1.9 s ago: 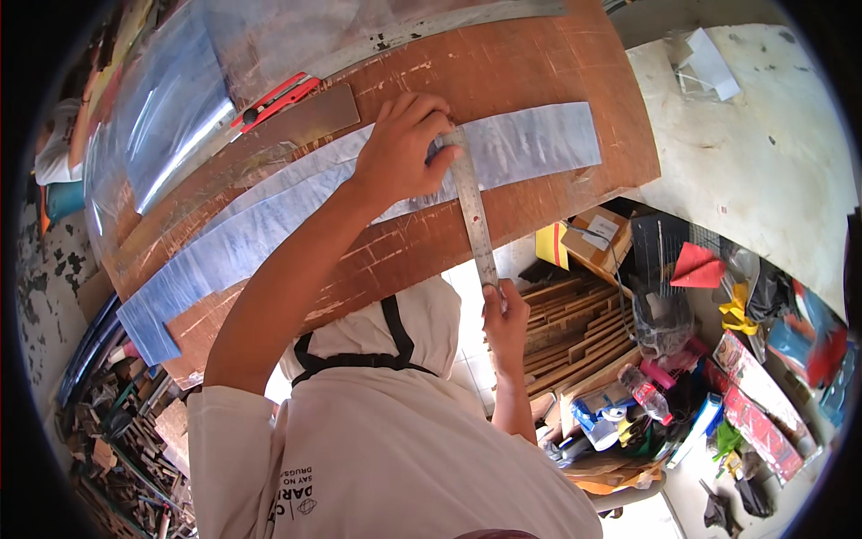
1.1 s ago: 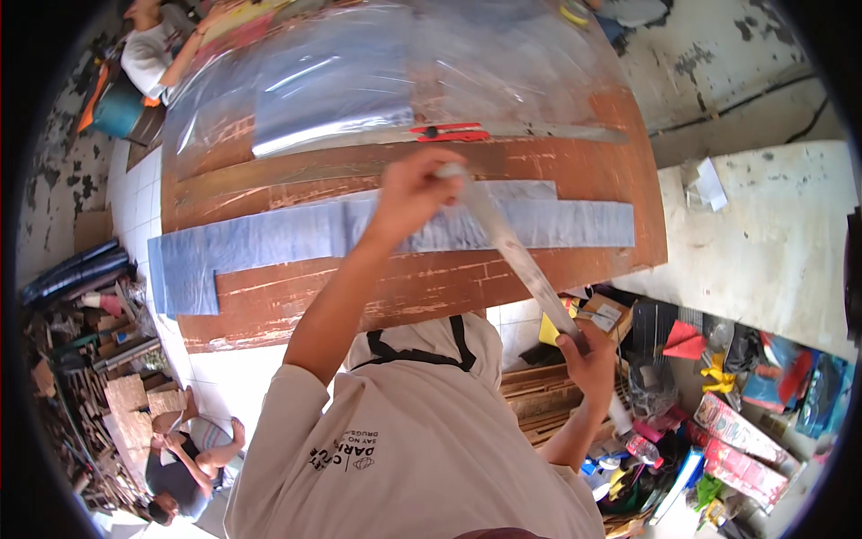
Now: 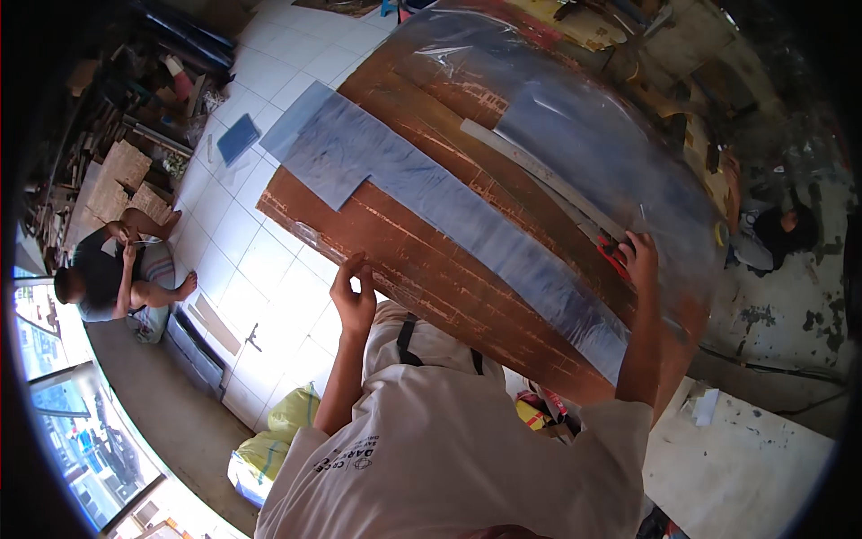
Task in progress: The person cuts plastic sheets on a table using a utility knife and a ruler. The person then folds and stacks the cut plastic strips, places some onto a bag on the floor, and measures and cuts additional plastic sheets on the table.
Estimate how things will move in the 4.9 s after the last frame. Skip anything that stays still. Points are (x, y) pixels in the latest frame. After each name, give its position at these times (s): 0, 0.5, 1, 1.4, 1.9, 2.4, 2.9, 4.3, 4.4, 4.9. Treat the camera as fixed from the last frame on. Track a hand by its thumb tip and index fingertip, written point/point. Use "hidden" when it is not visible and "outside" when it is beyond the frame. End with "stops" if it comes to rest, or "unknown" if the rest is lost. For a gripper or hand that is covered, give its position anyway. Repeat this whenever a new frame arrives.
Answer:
long metal ruler: (555, 182) (538, 188) (538, 188) (538, 188) (538, 188) (538, 188) hidden hidden hidden hidden
L-shaped bluish plastic sheets: (438, 195) (438, 195) (439, 207) (412, 184) (377, 275) (452, 326) (379, 324) (328, 327) (331, 321) (362, 320)
left hand: (365, 267)/(363, 257) (281, 165)/(254, 165) (282, 141)/(272, 140) (258, 135)/(250, 129) (202, 292)/(192, 286) (336, 352)/(340, 353) (282, 383)/(269, 367) (291, 402)/(283, 403) (296, 401)/(285, 404) (326, 396)/(310, 400)
right hand: (622, 245)/(628, 232) (617, 280)/(626, 267) (533, 306)/(572, 279) (507, 288)/(528, 231) (539, 390)/(544, 356) (473, 494)/(464, 483) (262, 463)/(228, 448) (282, 421)/(253, 408) (286, 422)/(246, 414) (311, 416)/(302, 412)

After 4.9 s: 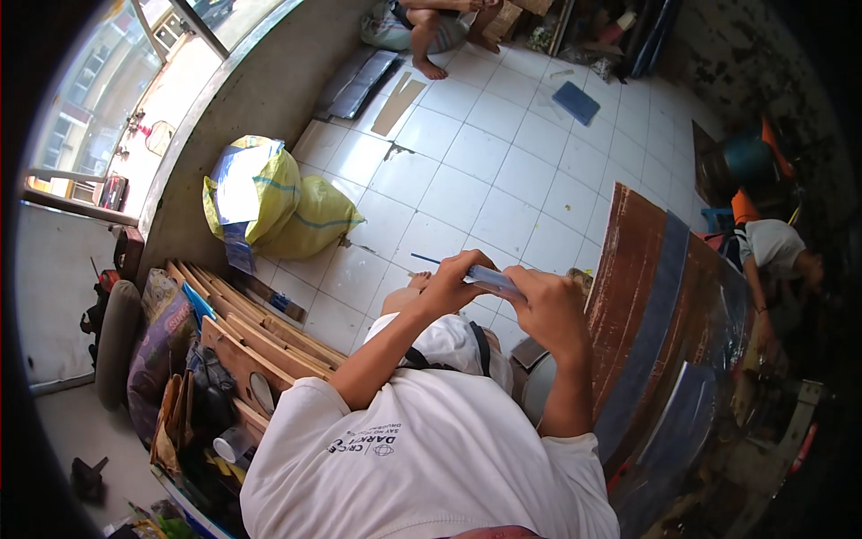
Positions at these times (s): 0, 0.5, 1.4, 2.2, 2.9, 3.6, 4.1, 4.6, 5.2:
L-shaped bluish plastic sheets: (492, 282) (498, 290) (304, 200) (203, 183) (228, 195) (245, 191) (235, 186) stops
left hand: (494, 289)/(488, 271) (504, 309)/(502, 286) (285, 195)/(287, 199) (179, 228)/(185, 211) (209, 235)/(218, 222) (222, 240)/(232, 236) (363, 171)/(364, 162) (517, 298)/(542, 277) (375, 291)/(369, 286)
right hand: (510, 290)/(514, 280) (521, 295)/(525, 292) (491, 307)/(498, 294) (460, 273)/(466, 273) (466, 288)/(476, 289) (464, 309)/(473, 309) (448, 248)/(451, 247) (578, 323)/(543, 277) (601, 428)/(599, 433)

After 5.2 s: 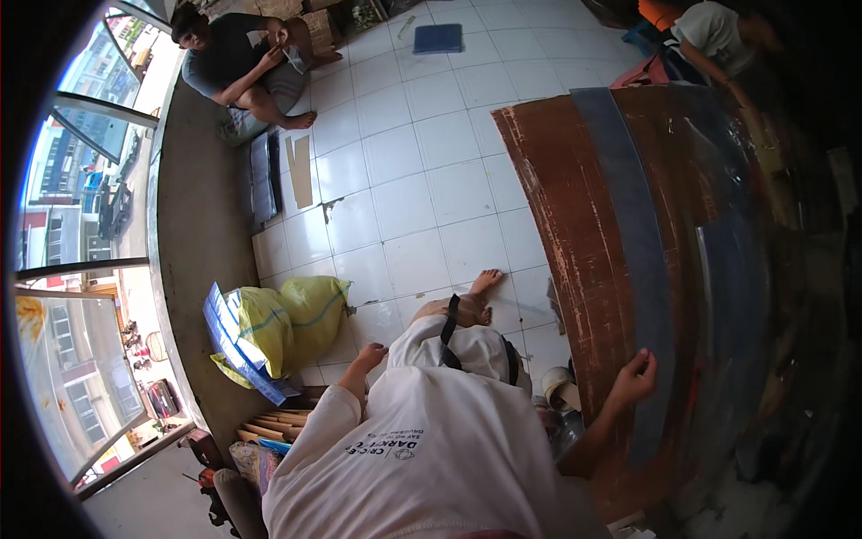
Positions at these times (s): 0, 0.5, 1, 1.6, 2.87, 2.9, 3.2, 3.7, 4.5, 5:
long rectangular bluish plastic strip: (646, 263) (646, 263) (646, 263) (646, 263) (646, 263) (646, 263) (646, 263) (633, 281) (625, 278) (623, 267)
left hand: (388, 349)/(383, 346) (411, 253)/(409, 248) (412, 328)/(410, 327) (426, 344)/(422, 338) (436, 370)/(433, 366) (436, 368)/(432, 364) (442, 346)/(438, 342) (447, 338)/(444, 333) (446, 310)/(443, 309) (435, 274)/(433, 273)
right hand: (645, 350)/(648, 354) (643, 325)/(650, 324) (644, 325)/(649, 326) (633, 335)/(634, 330) (619, 332)/(619, 328) (617, 332)/(618, 327) (627, 334)/(641, 323) (630, 346)/(660, 319) (613, 284)/(627, 273) (606, 248)/(612, 256)

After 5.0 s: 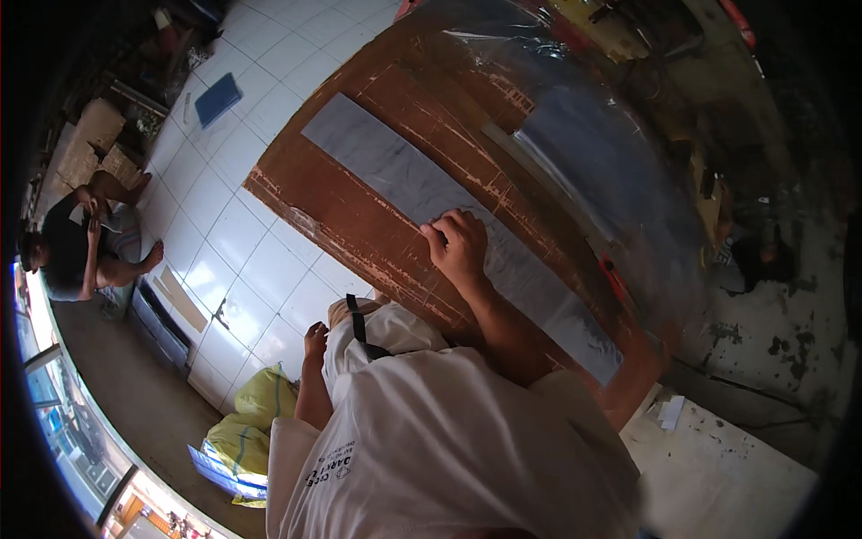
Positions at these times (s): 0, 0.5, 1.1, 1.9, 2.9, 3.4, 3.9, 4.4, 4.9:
long rectangular bluish plastic strip: (465, 222) (472, 232) (472, 237) (459, 240) (470, 265) (476, 266) (468, 255) (492, 261) (478, 280)
left hand: (322, 323)/(322, 320) (324, 312)/(323, 309) (317, 300)/(316, 296) (222, 180)/(206, 175) (352, 76)/(323, 70) (351, 73)/(321, 66) (355, 74)/(327, 67) (353, 72)/(333, 57) (444, 178)/(444, 163)
right hand: (426, 226)/(437, 229) (421, 228)/(441, 227) (412, 229)/(438, 226) (616, 312)/(621, 315) (624, 352)/(623, 367) (624, 350)/(624, 363) (617, 317)/(629, 312) (570, 305)/(575, 300) (576, 298)/(593, 285)

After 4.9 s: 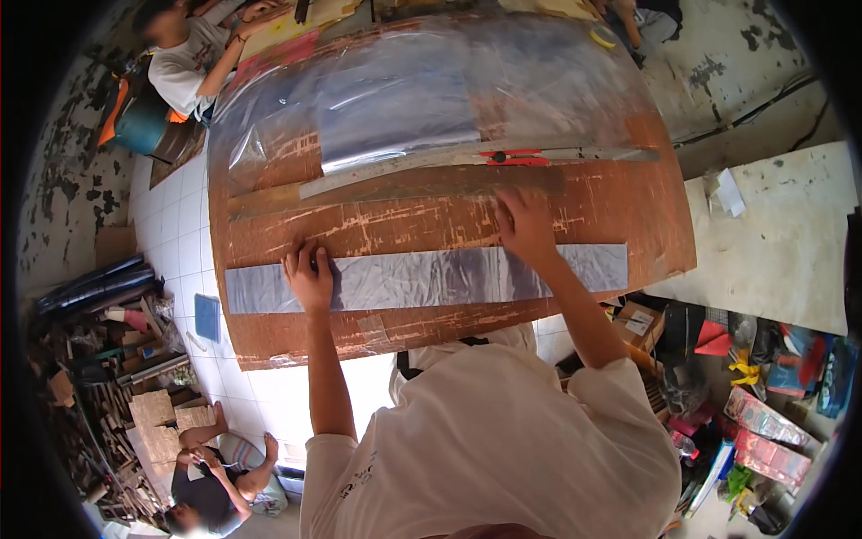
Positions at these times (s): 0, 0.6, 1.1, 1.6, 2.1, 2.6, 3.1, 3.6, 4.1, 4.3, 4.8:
long rectangular bluish plastic strip: (428, 278) (421, 278) (421, 278) (421, 278) (408, 278) (405, 281) (408, 313) (424, 305) (438, 316) stops
left hand: (320, 251)/(312, 241) (320, 250)/(313, 242) (321, 251)/(314, 242) (320, 249)/(315, 242) (331, 252)/(326, 258) (313, 271)/(311, 276) (351, 327)/(340, 325) (365, 334)/(335, 325) (357, 344)/(340, 343) stops
right hand: (502, 214)/(500, 191) (484, 200)/(475, 151) (485, 193)/(477, 146) (485, 188)/(482, 150) (513, 299)/(507, 246) (521, 292)/(512, 261) (526, 285)/(529, 271) (529, 285)/(527, 272) (532, 304)/(533, 290) (529, 296)/(517, 271) (536, 299)/(538, 287)

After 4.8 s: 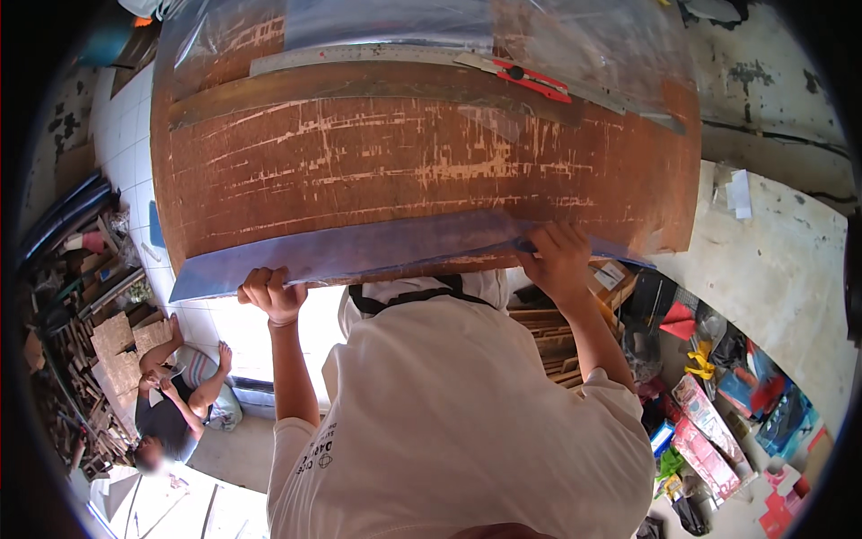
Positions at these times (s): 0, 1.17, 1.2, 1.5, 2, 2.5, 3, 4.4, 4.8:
long rectangular bluish plastic strip: (401, 244) (446, 202) (445, 200) (435, 189) (426, 192) (408, 193) stops
left hand: (301, 271)/(283, 271) (310, 193)/(285, 179) (315, 188)/(291, 171) (295, 178)/(274, 158) (180, 179)/(168, 187) (184, 184)/(167, 196) (189, 182)/(173, 190) (189, 192)/(186, 191) (189, 191)/(187, 191)
right hand: (522, 248)/(528, 236) (580, 214)/(586, 193) (580, 209)/(585, 186) (581, 190)/(589, 164) (657, 148)/(667, 162) (664, 152)/(673, 173) (663, 149)/(672, 168) (658, 162)/(668, 167) (657, 161)/(667, 166)

